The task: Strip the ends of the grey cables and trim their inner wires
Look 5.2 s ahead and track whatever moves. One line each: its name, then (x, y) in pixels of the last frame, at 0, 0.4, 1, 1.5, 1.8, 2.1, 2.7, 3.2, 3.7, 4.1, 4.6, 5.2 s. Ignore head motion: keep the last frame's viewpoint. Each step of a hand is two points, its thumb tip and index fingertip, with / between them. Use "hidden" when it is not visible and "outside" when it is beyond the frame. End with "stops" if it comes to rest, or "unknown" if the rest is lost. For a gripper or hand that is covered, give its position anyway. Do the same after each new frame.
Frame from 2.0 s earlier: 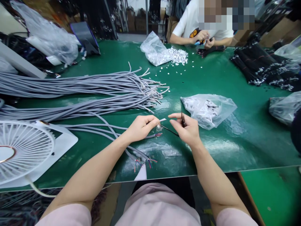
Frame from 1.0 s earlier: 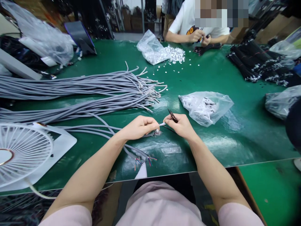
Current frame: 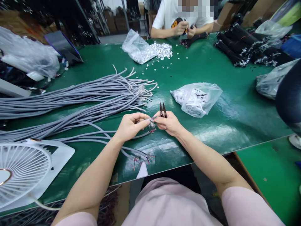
black thread snips: (163, 110) (167, 112) (159, 120) (158, 119) (170, 108) (157, 117) (158, 132) (159, 140) (156, 128) (156, 135) (155, 137) (159, 127)
grey cable: (143, 122) (145, 122) (144, 123) (148, 127) (145, 122) (143, 119) (143, 124) (142, 130) (143, 135) (143, 137) (144, 138) (145, 140)
left hand: (151, 121)/(151, 120) (154, 122)/(152, 124) (153, 122)/(151, 126) (156, 130)/(154, 129) (153, 122)/(151, 125) (152, 123)/(151, 120) (153, 121)/(147, 123) (150, 126)/(147, 130) (150, 133)/(148, 137) (151, 135)/(149, 138) (151, 136)/(150, 139) (151, 130)/(149, 136)
right hand: (153, 119)/(154, 121) (155, 115)/(157, 119) (158, 120)/(152, 118) (155, 121)/(155, 124) (159, 111)/(162, 116) (151, 118)/(156, 122) (157, 130)/(152, 132) (153, 136)/(152, 140) (156, 130)/(155, 133) (156, 136)/(159, 142) (154, 139)/(158, 143) (150, 135)/(154, 131)

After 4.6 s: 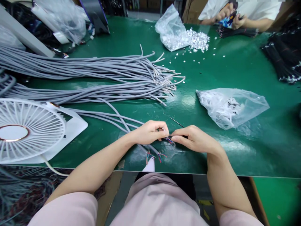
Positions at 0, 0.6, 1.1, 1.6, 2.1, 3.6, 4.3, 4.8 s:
black thread snips: (173, 136) (180, 127) (199, 123) (197, 126) (194, 130) (179, 119) (180, 118) (181, 118)
grey cable: (161, 134) (162, 136) (165, 136) (163, 135) (161, 125) (159, 125) stops
left hand: (170, 134)/(167, 137) (172, 128)/(166, 133) (169, 117)/(171, 125) (174, 142)/(175, 139) (170, 127)/(169, 122) (168, 129)/(163, 124) (167, 127)/(162, 127) (169, 129)/(166, 122)
right hand: (172, 138)/(173, 143) (168, 133)/(172, 129) (191, 121)/(191, 125) unknown

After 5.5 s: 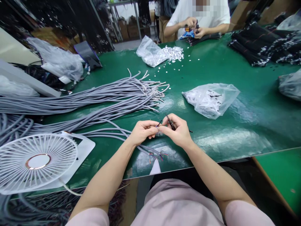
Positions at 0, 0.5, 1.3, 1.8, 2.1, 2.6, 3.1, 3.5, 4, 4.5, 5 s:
black thread snips: (171, 124) (168, 125) (168, 130) (169, 128) (170, 129) (169, 130) (168, 128) (168, 129) (168, 131) (167, 132) (176, 125)
grey cable: (151, 129) (151, 129) (152, 129) (153, 129) (152, 129) (152, 129) (152, 128) (150, 132) (154, 132) (154, 133) (159, 131)
left hand: (159, 129)/(161, 126) (159, 129)/(161, 125) (163, 132)/(163, 130) (158, 127)/(156, 130) (158, 128)/(154, 131) (160, 130)/(155, 131) (162, 130)/(156, 131) (157, 130)/(156, 126) (166, 123)/(165, 125) (165, 122)/(162, 122) (167, 119)/(167, 119)
right hand: (160, 125)/(165, 125) (158, 127)/(160, 126) (164, 132)/(164, 130) (164, 129)/(164, 129) (164, 131)/(164, 129) (164, 132)/(162, 126) (164, 131)/(161, 126) (163, 131)/(161, 126) (163, 131)/(161, 129) (164, 132)/(161, 132) (175, 122)/(174, 124)

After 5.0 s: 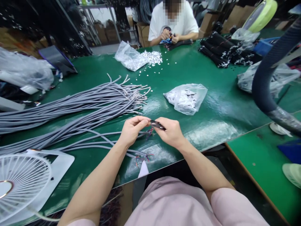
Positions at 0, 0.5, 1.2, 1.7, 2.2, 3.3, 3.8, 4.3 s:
black thread snips: (158, 125) (163, 129) (152, 123) (165, 118) hidden (172, 119) stops
grey cable: (142, 132) (144, 134) (138, 135) (140, 143) (137, 141) stops
grey cable: hidden hidden hidden hidden hidden hidden (77, 122) (58, 109)
left hand: (148, 120)/(149, 120) (149, 134)/(149, 135) (145, 126)/(145, 126) (141, 135)/(142, 138) (117, 116)/(116, 115) (80, 120)/(80, 118) (79, 124)/(79, 121) (60, 112)/(59, 110)
right hand: (156, 122)/(156, 124) (162, 128)/(154, 127) (147, 124)/(148, 124) (165, 118)/(165, 115) (162, 125)/(158, 122) stops

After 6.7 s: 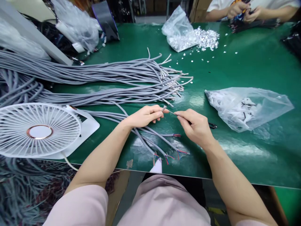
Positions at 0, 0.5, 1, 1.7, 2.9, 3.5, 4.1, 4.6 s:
thin metal pick: (174, 114) (173, 113) (174, 113) (175, 112) (156, 139) (171, 113) (168, 114) (150, 148)
left hand: (165, 114)/(168, 116) (167, 114)/(169, 116) (163, 115)/(163, 117) (166, 110)/(162, 116) (161, 107)/(159, 115) (163, 110)/(160, 118) (166, 114)/(164, 121) (160, 108)/(160, 115)

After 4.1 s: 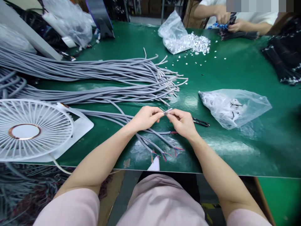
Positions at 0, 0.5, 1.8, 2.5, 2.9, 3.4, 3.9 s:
grey cable: (159, 113) (151, 108) (156, 111) (154, 108) stops
thin metal pick: (166, 113) (151, 145) (170, 114) (171, 110) (168, 112) stops
left hand: (164, 113)/(161, 120) (158, 107)/(157, 114) (161, 111)/(162, 111) (160, 109)/(159, 108) (159, 105)/(158, 112) stops
right hand: (168, 115)/(165, 118) (158, 137)/(153, 140) (173, 116)/(170, 117) (174, 115)/(171, 117) (171, 115)/(168, 118) stops

